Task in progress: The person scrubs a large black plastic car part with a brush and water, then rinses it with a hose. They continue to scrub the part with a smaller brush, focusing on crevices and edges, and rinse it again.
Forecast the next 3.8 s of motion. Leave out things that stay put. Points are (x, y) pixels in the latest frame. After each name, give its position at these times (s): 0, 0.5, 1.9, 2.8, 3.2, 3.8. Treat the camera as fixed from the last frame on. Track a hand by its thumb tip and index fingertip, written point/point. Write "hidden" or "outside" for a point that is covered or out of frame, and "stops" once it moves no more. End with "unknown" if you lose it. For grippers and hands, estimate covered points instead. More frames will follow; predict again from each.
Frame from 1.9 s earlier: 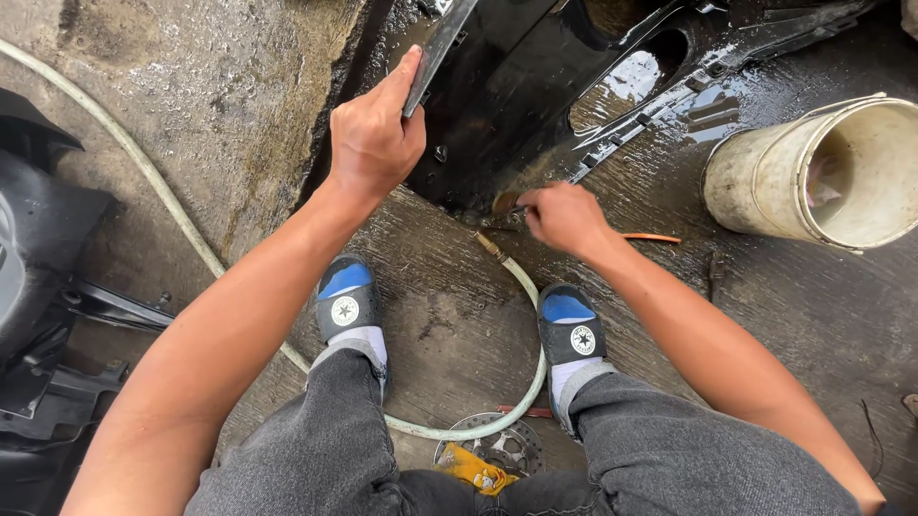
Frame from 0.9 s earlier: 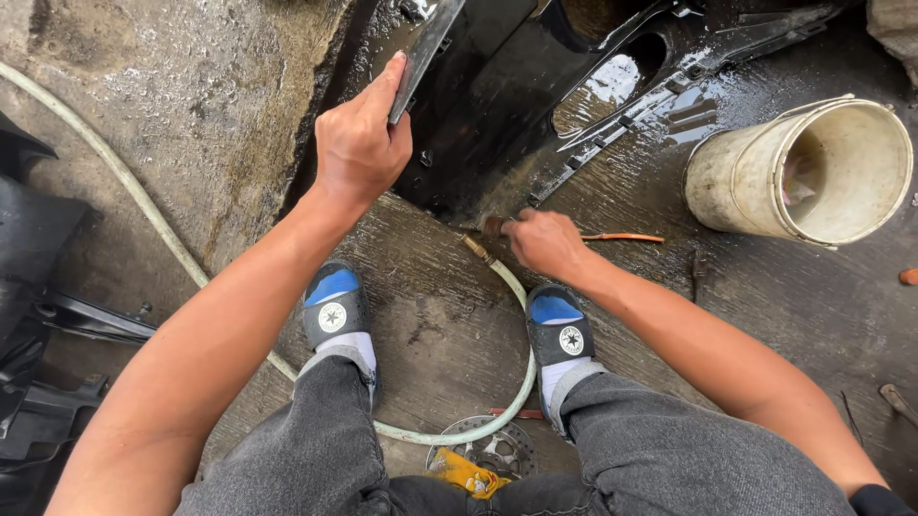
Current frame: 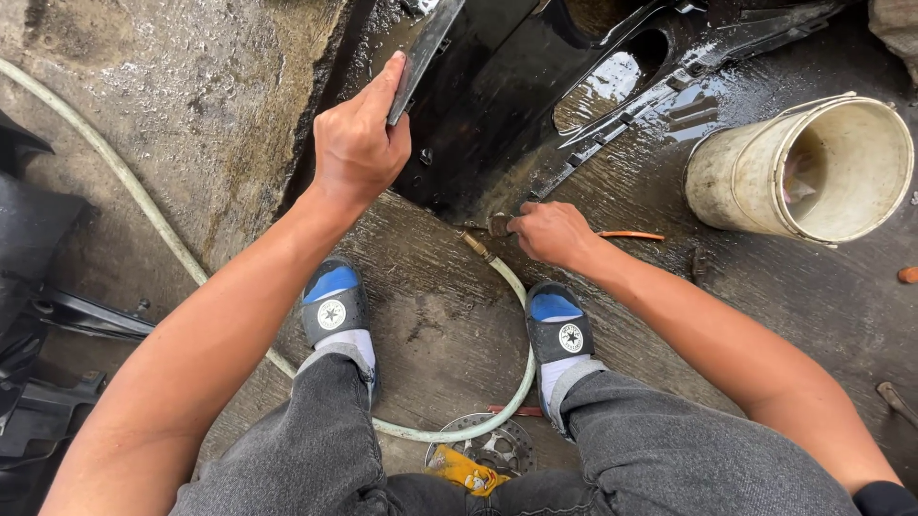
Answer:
large black plastic body panel: (516, 80) (516, 82) (528, 80) (537, 78) stops
dark-handled paintbrush: (505, 225) (514, 216) (505, 208) (541, 182) (521, 197) (573, 167)
right hand: (526, 233)/(516, 228) (534, 215)/(519, 218) (523, 219)/(510, 204) (559, 192)/(545, 179) (540, 212)/(533, 209) (582, 187)/(582, 171)

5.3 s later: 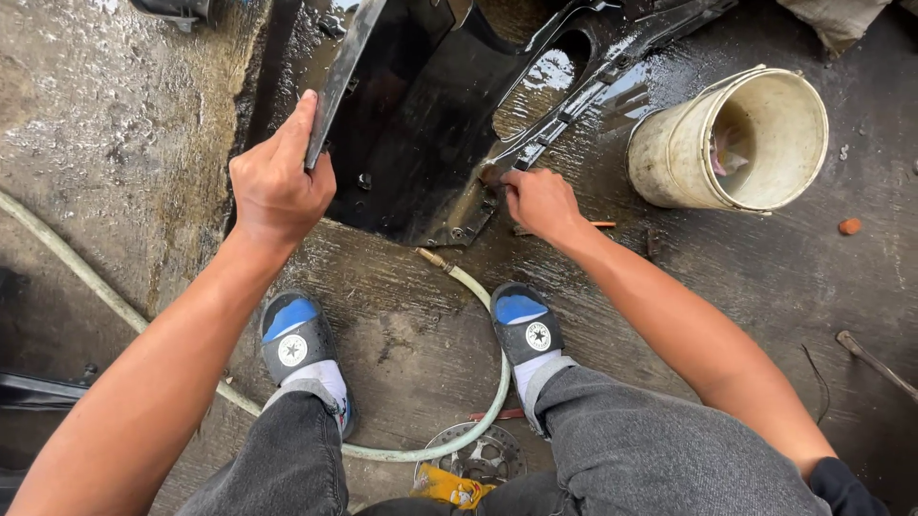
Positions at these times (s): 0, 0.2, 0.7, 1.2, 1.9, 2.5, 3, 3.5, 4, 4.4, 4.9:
dark-handled paintbrush: (501, 178) (496, 187) (498, 182) (524, 155) (517, 161) (517, 175) (514, 189) (504, 203) (512, 181) (507, 186) (499, 187)
left hand: (312, 139)/(302, 91) (305, 145)/(313, 93) (305, 143)/(314, 91) (309, 149)/(316, 97) (307, 156)/(315, 97) (307, 152)/(315, 97) (303, 156)/(313, 96) (327, 135)/(305, 97) (314, 135)/(301, 95) (318, 136)/(302, 95) (322, 137)/(304, 96)
right hand: (516, 192)/(509, 180) (513, 202)/(503, 197) (517, 194)/(506, 188) (534, 171)/(525, 163) (534, 167)/(524, 163) (533, 185)/(527, 183) (530, 192)/(532, 195) (536, 205)/(528, 209) (519, 191)/(528, 181) (528, 186)/(521, 184) (507, 197)/(502, 182)

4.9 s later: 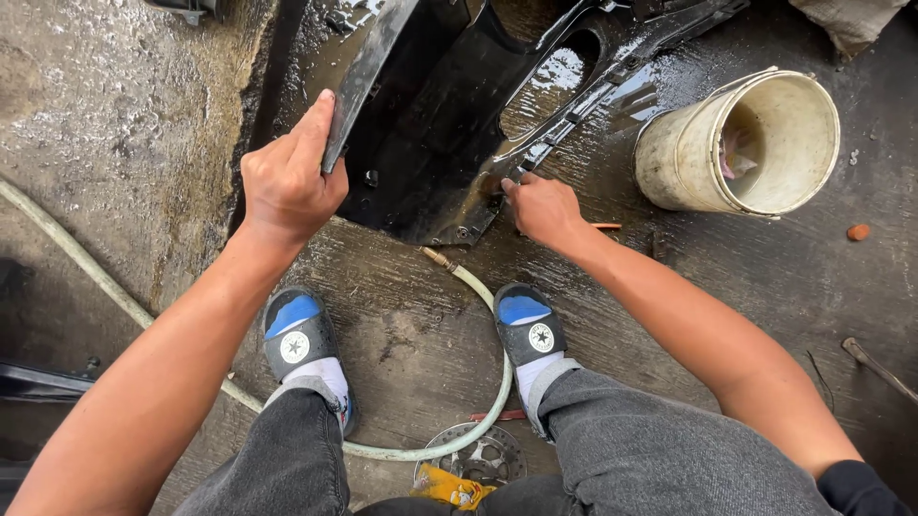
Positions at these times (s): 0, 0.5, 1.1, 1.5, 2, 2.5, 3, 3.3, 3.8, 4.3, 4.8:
large black plastic body panel: (468, 95) (467, 99) (464, 99) (461, 101) (459, 107) (457, 85) (508, 79) (508, 74) (513, 77) (514, 83) (513, 86)
dark-handled paintbrush: (506, 188) (497, 209) (488, 216) (476, 233) (546, 213) (548, 227) (523, 189) (518, 185) (500, 178) (485, 192) (451, 216)
left hand: (335, 134)/(320, 92) (338, 133)/(320, 95) (342, 138)/(322, 100) (334, 138)/(322, 100) (294, 134)/(294, 90) (256, 92)/(257, 51) (369, 143)/(382, 131) (363, 156)/(398, 121) (392, 160)/(411, 125) (390, 168)/(416, 134) (403, 167)/(416, 132)
right hand: (515, 199)/(510, 183) (519, 218)/(505, 208) (504, 228)/(496, 219) (498, 247)/(485, 238) (559, 230)/(552, 215) (554, 242)/(552, 231) (530, 198)/(533, 184) (527, 199)/(525, 183) (505, 192)/(501, 184) (496, 207)/(489, 197) (461, 233)/(454, 221)

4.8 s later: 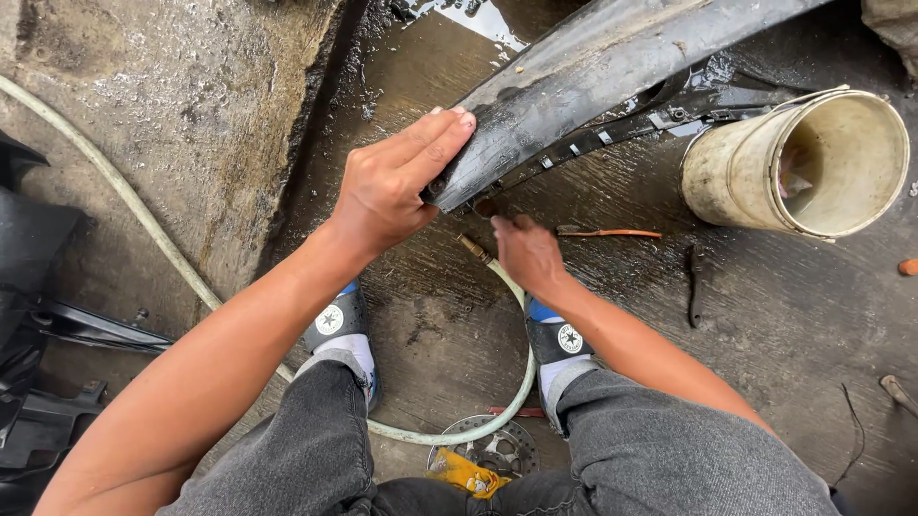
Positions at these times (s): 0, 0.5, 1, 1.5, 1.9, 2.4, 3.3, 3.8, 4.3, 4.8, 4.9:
large black plastic body panel: (577, 83) (570, 87) (570, 89) (570, 89) (573, 90) (576, 91) (581, 96) (593, 95) (606, 82) stops
dark-handled paintbrush: (491, 212) (494, 212) (484, 212) (505, 199) (513, 192) hidden hidden (527, 201) (537, 235) (541, 247) (541, 247)
left hand: (457, 156)/(475, 123) (476, 170)/(478, 123) (482, 176)/(479, 126) (478, 175)/(478, 126) (478, 174)/(481, 127) (459, 168)/(475, 125) (471, 172)/(487, 132) (462, 173)/(489, 136) (446, 165)/(482, 134) (442, 162)/(485, 127) (452, 162)/(482, 126)
right hand: (499, 229)/(492, 217) (503, 222)/(495, 214) (492, 227)/(481, 218) (506, 215)/(497, 213) (509, 207)/(505, 205) (492, 210)/(493, 209) (495, 226)/(500, 231) (517, 215)/(517, 208) (555, 249)/(557, 235) (619, 238)/(626, 233) (619, 237)/(627, 235)

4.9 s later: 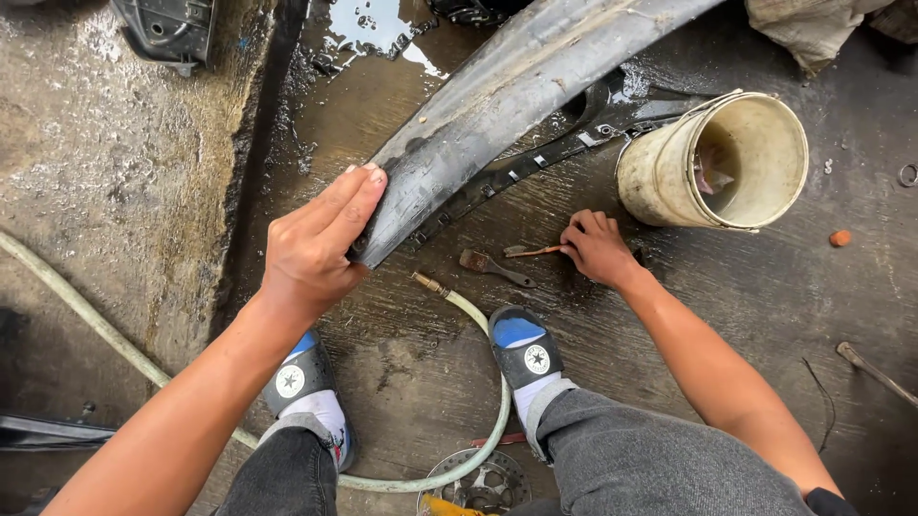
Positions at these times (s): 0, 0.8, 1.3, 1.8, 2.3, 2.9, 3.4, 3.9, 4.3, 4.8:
large black plastic body panel: (496, 118) (483, 121) (473, 120) (482, 119) (555, 73) (546, 65) (497, 98) (488, 102) (481, 108) (474, 118)
orange toothbrush: (548, 249) (513, 200) (517, 182) (529, 178) (711, 176) (702, 178) (518, 195) (481, 218) (478, 212) (451, 230)
left hand: (365, 213)/(386, 176) (360, 208)/(382, 173) (354, 209)/(377, 174) (359, 210)/(381, 178) (340, 232)/(376, 175) (346, 230)/(374, 173) (356, 207)/(380, 164) (358, 202)/(382, 163) (352, 208)/(385, 163) (372, 202)/(384, 170)
right hand: (565, 246)/(572, 243) (528, 209)/(532, 212) (537, 178)/(539, 181) (553, 184)/(553, 180) (703, 173)/(726, 192) (716, 187)/(711, 184) (545, 204)/(537, 194) (503, 224)/(498, 220) (500, 217)/(496, 211) (469, 221)/(464, 222)

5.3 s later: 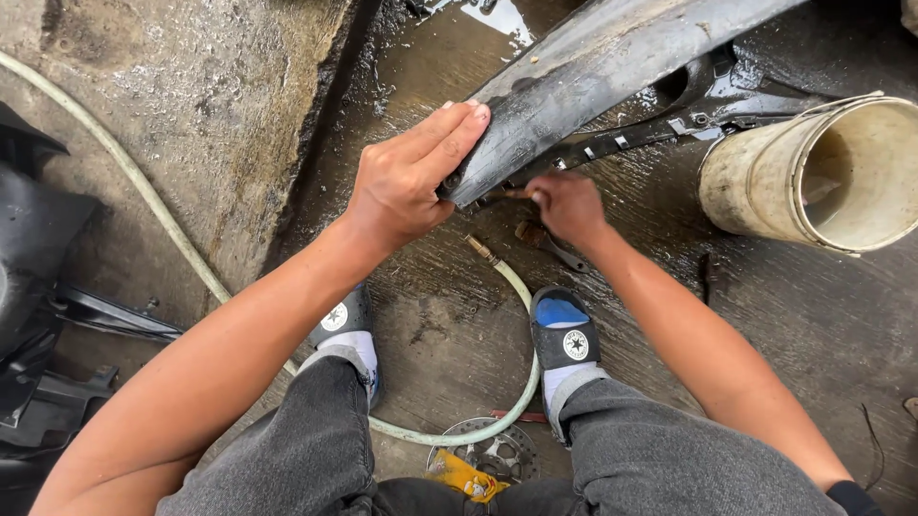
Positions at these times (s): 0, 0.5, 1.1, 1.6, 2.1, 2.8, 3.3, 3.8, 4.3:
large black plastic body panel: (591, 79) (589, 85) (587, 88) (592, 85) (599, 87) (610, 76) (608, 76) (619, 73) (606, 73)
orange toothbrush: (519, 193) (513, 194) (500, 185) hidden hidden (521, 186) (566, 183) (591, 180) (613, 180)
left hand: (469, 152)/(488, 115) (475, 154)/(491, 115) (469, 160)/(486, 107) (463, 150)/(490, 105) (479, 164)/(491, 122) (442, 162)/(493, 119) (455, 161)/(489, 122) (453, 152)/(492, 118) (452, 150)/(486, 116)
right hand: (534, 194)/(530, 192) (523, 194)/(516, 192) (507, 185)/(504, 185) (502, 182)/(506, 184) (508, 170)/(525, 189) (532, 181)/(538, 182) (583, 191)/(585, 189) (607, 195)/(605, 191) (628, 198)/(626, 196)

